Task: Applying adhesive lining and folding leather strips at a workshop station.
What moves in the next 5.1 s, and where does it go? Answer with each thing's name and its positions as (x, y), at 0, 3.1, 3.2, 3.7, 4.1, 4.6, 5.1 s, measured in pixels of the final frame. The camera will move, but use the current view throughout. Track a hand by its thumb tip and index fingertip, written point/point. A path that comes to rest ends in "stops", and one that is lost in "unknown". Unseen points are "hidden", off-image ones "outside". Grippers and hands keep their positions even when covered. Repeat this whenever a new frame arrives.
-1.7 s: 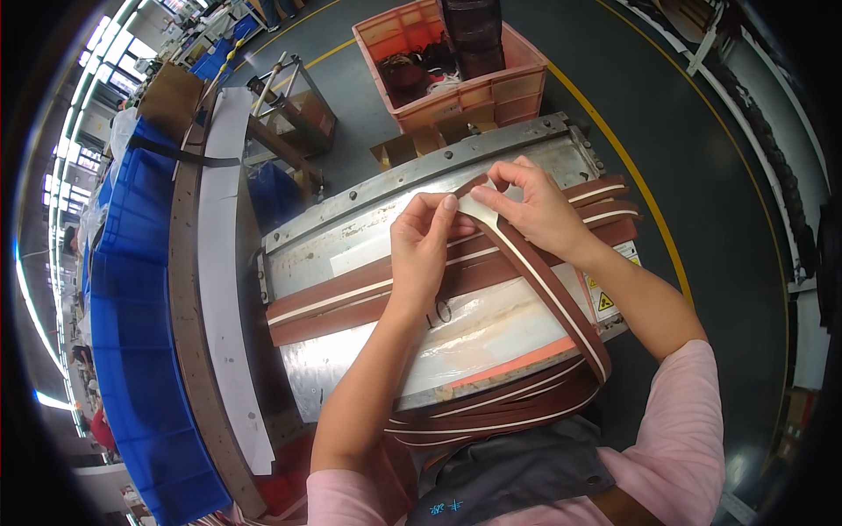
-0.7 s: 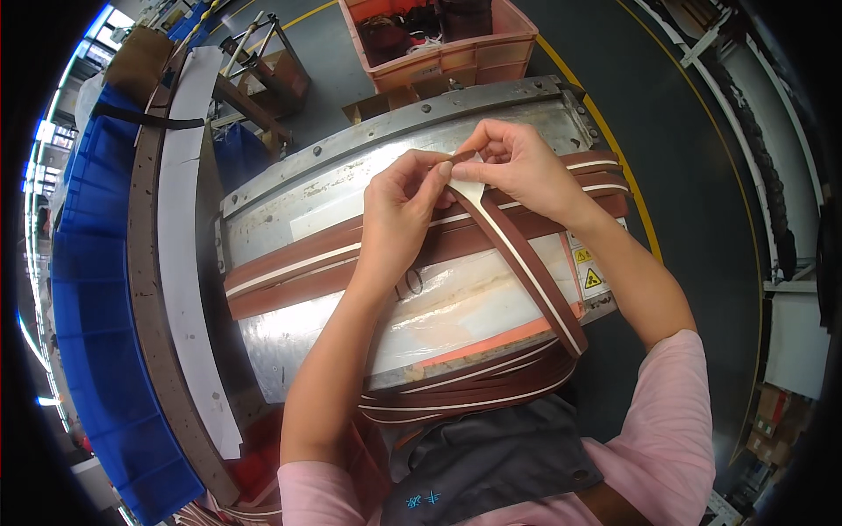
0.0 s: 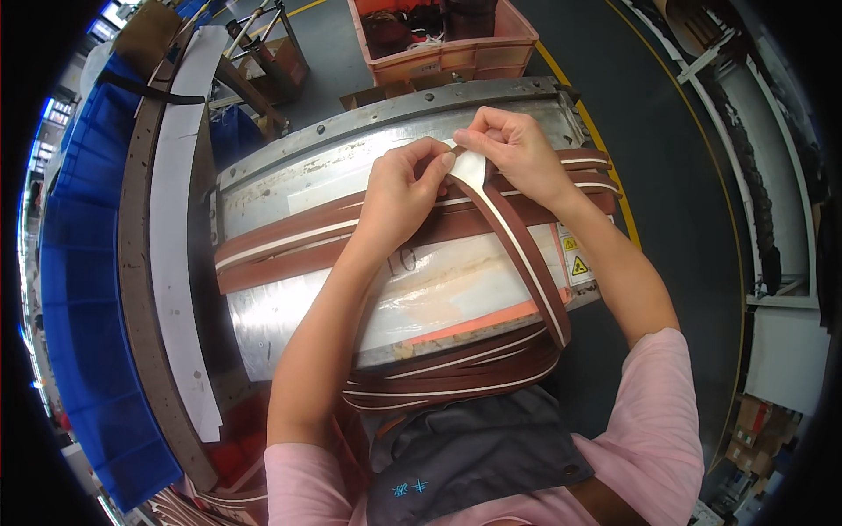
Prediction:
brown leather strip with white lining: hidden (379, 339) (390, 342) (440, 318) (469, 296) (541, 282) (526, 289)
left hand: (452, 158)/(452, 166) (308, 345)/(280, 284) (258, 405)/(238, 353) (398, 202)/(425, 159) (416, 213)/(421, 168) (422, 166)/(415, 147) (419, 160)/(430, 135)
right hand: (457, 142)/(463, 151) (605, 310)/(600, 321) (795, 269)/(807, 260) (539, 296)/(518, 262) (441, 140)/(415, 128) (460, 146)/(448, 133) (461, 134)/(444, 106)

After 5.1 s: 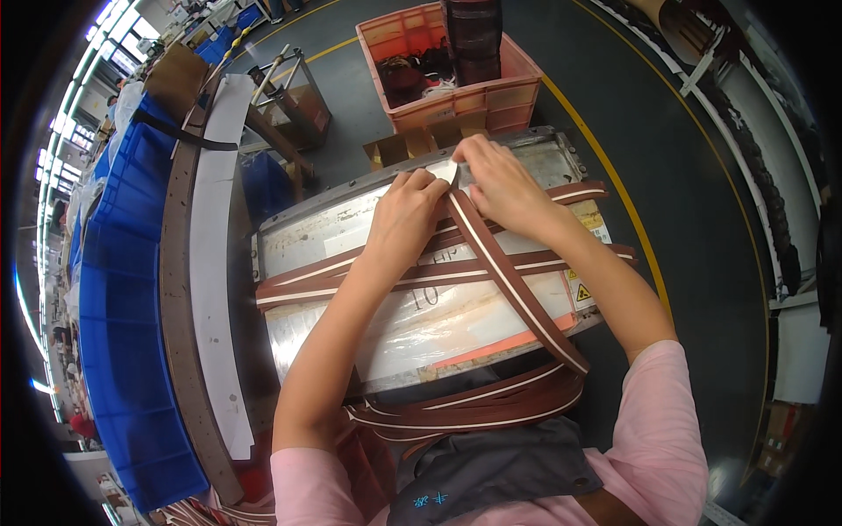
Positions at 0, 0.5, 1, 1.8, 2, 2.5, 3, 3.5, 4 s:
brown leather strip with white lining: (537, 316) (537, 305) (535, 299) (526, 296) (527, 298) (528, 298) (530, 297) (528, 290) (512, 295)
right hand: (471, 181)/(454, 156) (464, 196)/(454, 176) (466, 192)/(460, 175) (472, 194)/(462, 178) (471, 194)/(461, 179) (471, 189)/(460, 170) (469, 168)/(467, 162) (469, 180)/(463, 173) (473, 185)/(460, 177)

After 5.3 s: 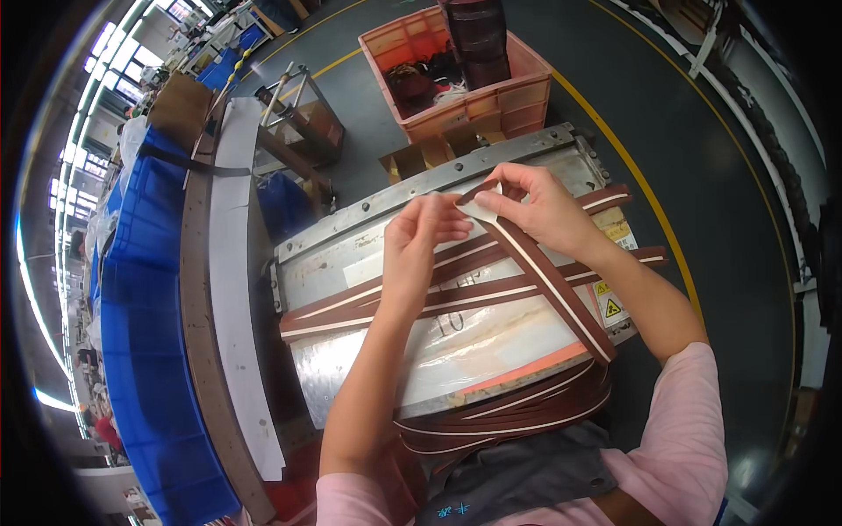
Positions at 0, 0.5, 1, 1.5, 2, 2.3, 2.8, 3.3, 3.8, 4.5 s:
brown leather strip with white lining: (568, 306) (565, 314) (567, 311) (553, 321) (552, 319) (558, 326) (472, 446) (491, 423) hidden hidden
brown leather strip with white lining: (471, 297) (471, 297) (471, 297) (471, 297) (471, 297) (471, 297) (471, 297) (471, 297) (413, 366) (544, 340)
left hand: (435, 199)/(449, 201) (461, 213)/(467, 215) (445, 201)/(461, 206) (453, 204)/(455, 211) (452, 205)/(455, 208) (460, 208)/(457, 210) (335, 442)/(338, 437) (466, 442)/(456, 420) (361, 356)/(288, 340) (455, 250)/(480, 212)
right hand: (477, 197)/(481, 198) (473, 210)/(479, 206) (475, 209)/(479, 203) (467, 214)/(471, 209) (473, 197)/(476, 204) (473, 210)/(479, 212) (617, 441)/(606, 411) (548, 392)/(537, 375) (478, 441)/(497, 423) (471, 200)/(451, 190)

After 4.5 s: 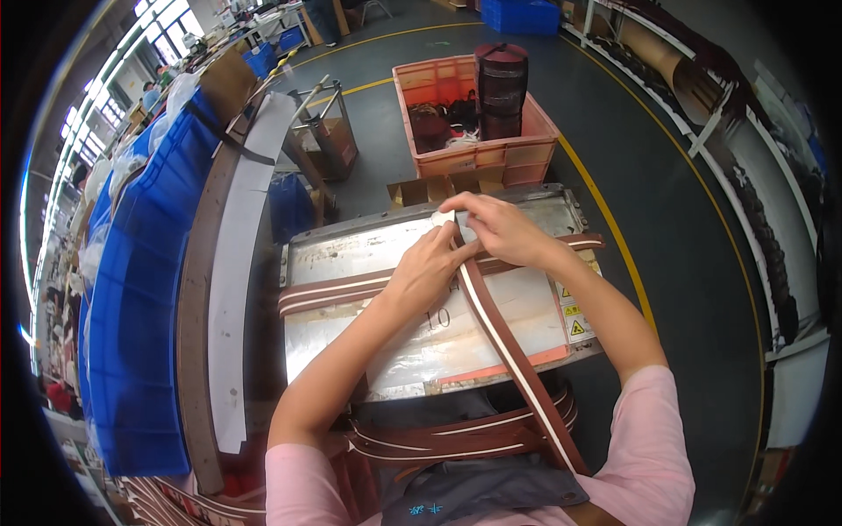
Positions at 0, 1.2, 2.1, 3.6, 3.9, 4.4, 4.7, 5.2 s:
brown leather strip with white lining: (513, 358) (560, 335) (553, 332) (539, 335) (559, 326) stops
left hand: (450, 265)/(477, 237) (462, 251)/(469, 226) (457, 258)/(472, 223) (459, 258)/(480, 226) (449, 225)/(465, 234) (463, 239)/(468, 243) stops
right hand: (472, 224)/(458, 213) (489, 238)/(480, 223) (490, 239)/(483, 223) (485, 221)/(491, 229) (478, 229)/(486, 235) (477, 228)/(476, 229) (480, 220)/(478, 230) (471, 232)/(474, 231)

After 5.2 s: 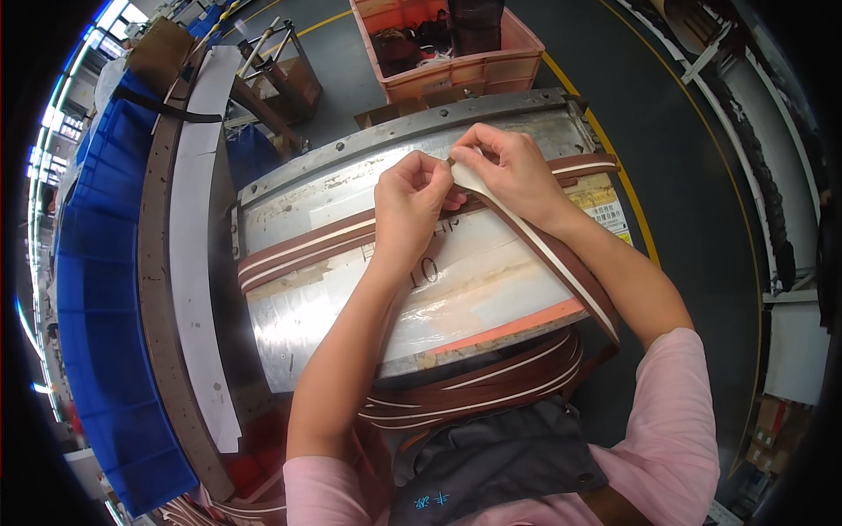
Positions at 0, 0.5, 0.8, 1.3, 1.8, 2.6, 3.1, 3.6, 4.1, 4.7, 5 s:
brown leather strip with white lining: (574, 274) (570, 271) (577, 271) (441, 412) (453, 400) hidden hidden hidden hidden hidden hidden
brown leather strip with white lining: hidden hidden hidden (384, 208) (384, 208) (445, 229) (493, 300) (521, 310) (540, 300) (537, 304) (528, 305)
left hand: (446, 163)/(452, 176) (435, 156)/(448, 169) (445, 164)/(450, 173) (290, 403)/(294, 396) (413, 393)/(403, 374) (295, 234)/(262, 185) (454, 193)/(445, 142) (467, 211)/(461, 183) (447, 190)/(456, 155) (440, 186)/(451, 152) (440, 197)/(451, 149)
right hand: (455, 157)/(459, 155) (455, 153)/(456, 155) (459, 143)/(457, 149) (652, 413)/(646, 360) (535, 387)/(528, 379) (568, 339)/(567, 292) (510, 221)/(502, 223) (469, 159)/(452, 146) (472, 167)/(461, 149) stops

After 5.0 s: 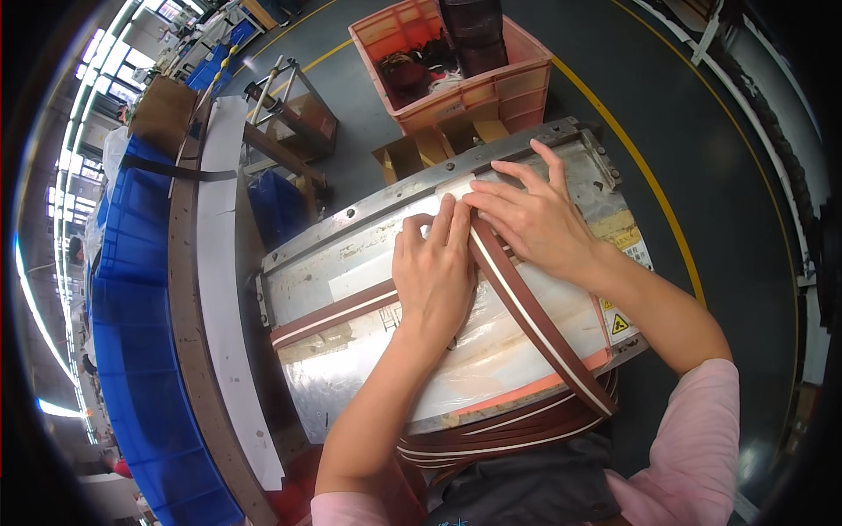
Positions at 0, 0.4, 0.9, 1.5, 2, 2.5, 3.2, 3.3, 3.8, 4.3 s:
brown leather strip with white lining: (555, 347) (550, 346) (557, 347) (555, 354) (558, 351) (548, 339) (543, 353) (543, 354) (543, 343) (566, 364)
left hand: (457, 251)/(462, 202) (457, 252)/(462, 201) (460, 251)/(463, 199) (458, 251)/(464, 199) (460, 251)/(462, 200) (459, 250)/(465, 201) (479, 282)/(482, 233) (481, 284)/(484, 234) (473, 278)/(486, 229) (418, 283)/(425, 262)
right hand: (492, 217)/(474, 196) (496, 218)/(474, 199) (496, 218)/(475, 198) (499, 218)/(477, 200) (495, 217)/(474, 201) (502, 215)/(479, 200) (490, 225)/(468, 206) (492, 233)/(461, 215) (537, 208)/(510, 197) (463, 280)/(471, 271)

